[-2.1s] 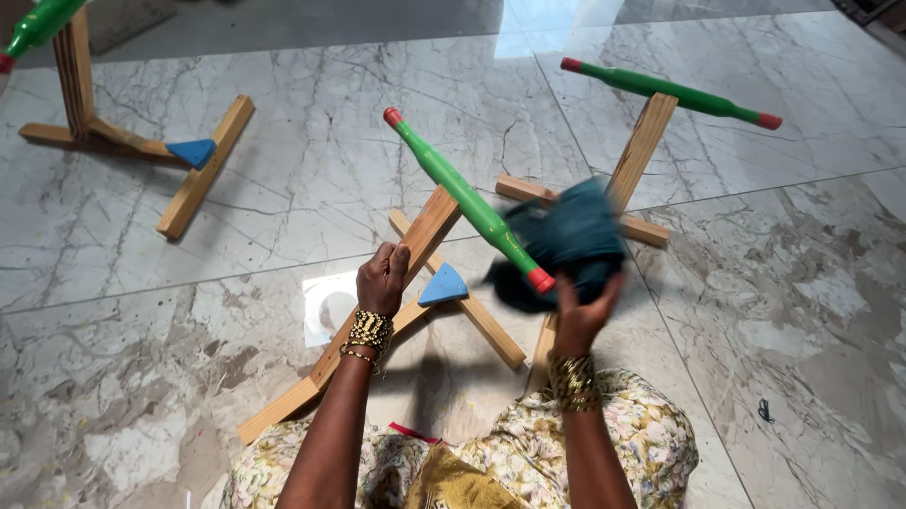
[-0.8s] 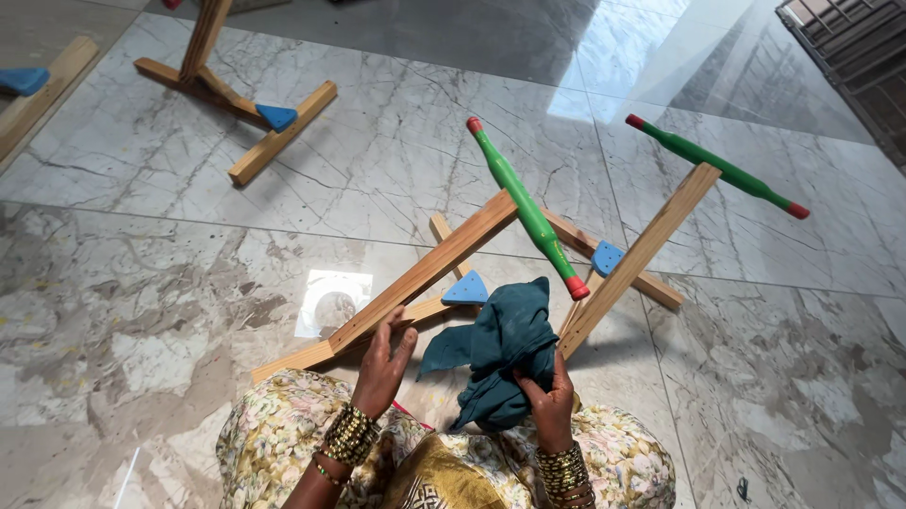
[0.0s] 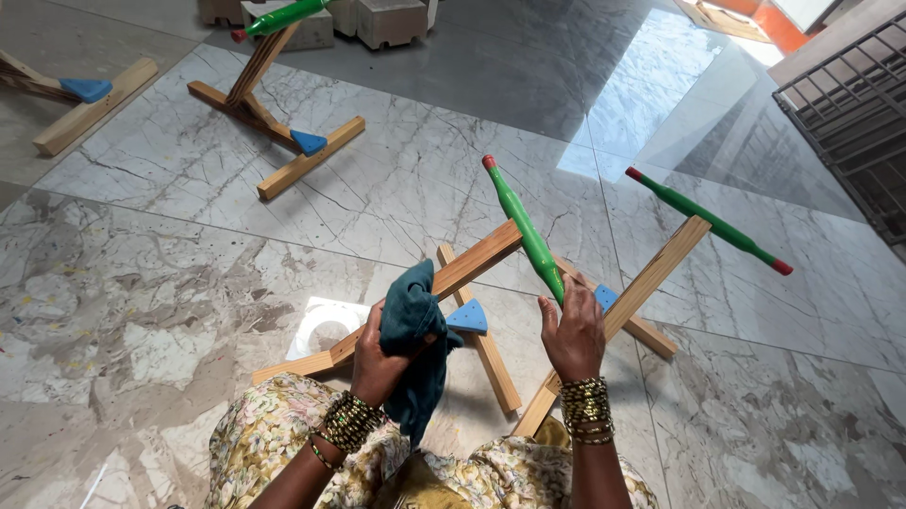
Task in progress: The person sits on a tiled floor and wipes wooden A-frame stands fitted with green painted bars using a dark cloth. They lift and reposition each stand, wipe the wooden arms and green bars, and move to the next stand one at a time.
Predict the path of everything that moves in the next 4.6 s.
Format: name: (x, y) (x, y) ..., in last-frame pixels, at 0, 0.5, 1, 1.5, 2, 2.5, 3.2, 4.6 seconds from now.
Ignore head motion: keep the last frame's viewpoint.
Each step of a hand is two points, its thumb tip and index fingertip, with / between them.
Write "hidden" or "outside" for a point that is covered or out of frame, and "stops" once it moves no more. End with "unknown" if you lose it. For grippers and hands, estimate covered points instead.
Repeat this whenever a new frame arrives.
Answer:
dark teal cloth: (413, 339) (524, 255) (485, 238) (501, 232) (453, 282) (365, 344) (243, 352) (440, 405)
wooden stand with green bar and triangular blue plate: (453, 276) (461, 297) (440, 289) (449, 284) (463, 274) (441, 293) stops
left hand: (432, 339)/(402, 298) (528, 290)/(569, 264) (504, 242)/(510, 205) (499, 217)/(502, 177) (465, 297)/(448, 258) (375, 361)/(365, 320) (241, 356)/(227, 336) (428, 387)/(441, 395)
right hand: (546, 300)/(566, 277) (549, 318)/(560, 309) (542, 310)/(558, 292) (544, 308)/(558, 291) (549, 303)/(563, 290) (560, 303)/(571, 294) (553, 303)/(565, 293) (426, 432)/(453, 388)

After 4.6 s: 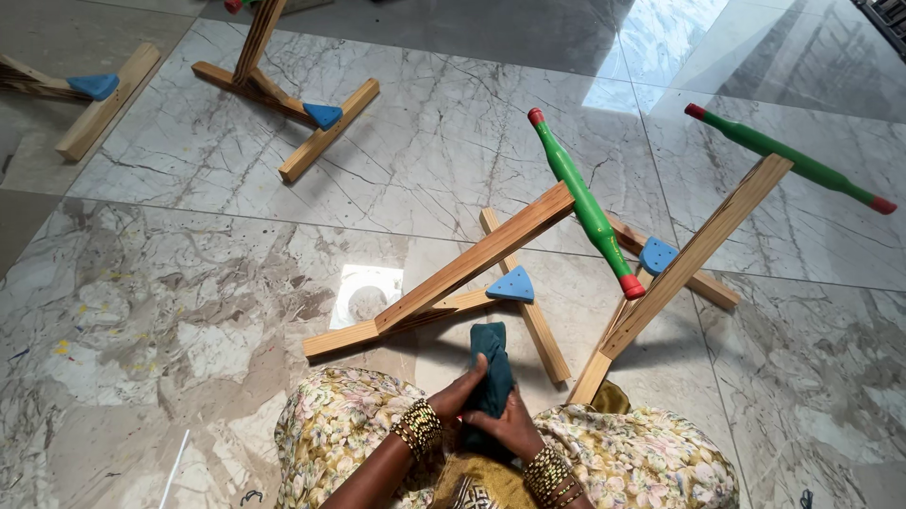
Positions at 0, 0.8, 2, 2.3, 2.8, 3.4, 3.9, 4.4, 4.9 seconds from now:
dark teal cloth: (490, 375) (534, 302) (479, 256) (440, 302) (547, 313) (506, 245) (583, 376) (655, 339) (612, 313)
wooden stand with green bar and triangular blue plate: (478, 257) (513, 280) (532, 270) (526, 275) (518, 279) (518, 277) (513, 267) (429, 211) (398, 168)
wooden stand with green bar and rounded blue plate: (691, 257) (691, 257) (691, 257) (691, 257) (691, 257) (691, 257) (691, 257) (711, 239) (685, 222)
left hand: (476, 359)/(488, 363) (429, 292)/(428, 309) (429, 296)/(435, 308) (425, 303)/(427, 298) (426, 294)/(436, 310) (455, 323)/(431, 313) (455, 321)/(434, 306) (410, 290)/(384, 290) (402, 248)/(372, 257)
right hand: (479, 403)/(501, 357) (513, 317)/(523, 282) (464, 294)/(458, 272) (456, 346)/(438, 328) (534, 308)/(559, 314) (496, 241)/(485, 221) (599, 377)/(600, 352) (658, 316)/(698, 317) (597, 293)/(625, 301)

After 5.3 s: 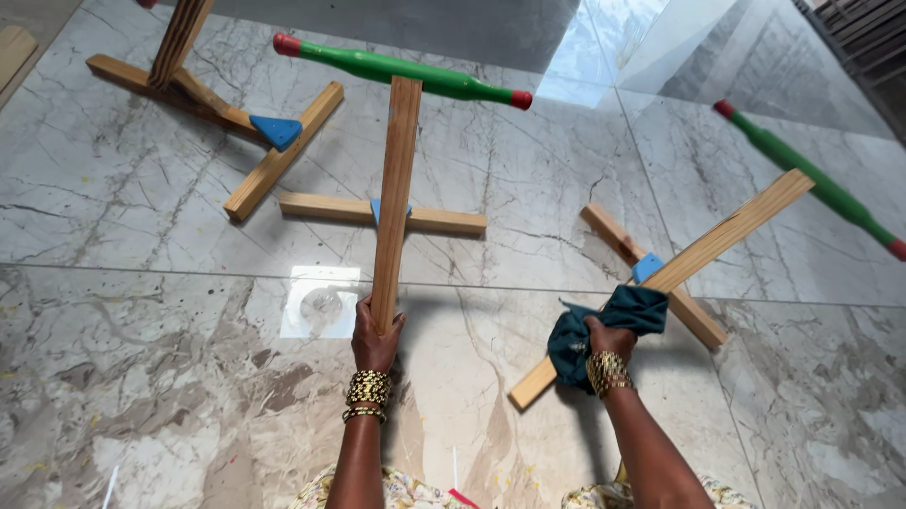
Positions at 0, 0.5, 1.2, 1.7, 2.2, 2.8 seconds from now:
dark teal cloth: (600, 331) (570, 381) (536, 356) (552, 343) (574, 384) (545, 260)
wooden stand with green bar and triangular blue plate: (396, 198) (387, 208) (376, 206) (321, 221) (257, 313) (272, 398)
wooden stand with green bar and rounded blue plate: (701, 254) (638, 261) (551, 240) (536, 234) (530, 290) (591, 376)
left hand: (402, 317)/(374, 298) (394, 323)/(368, 294) (381, 319)/(354, 288) (336, 334)/(302, 295) (285, 435)/(238, 392) (508, 289)/(475, 231)
right hand: (585, 314)/(613, 322) (555, 374)/(574, 366) (526, 358)/(540, 337) (542, 346)/(560, 322) (566, 391)/(573, 358) (531, 284)/(574, 226)

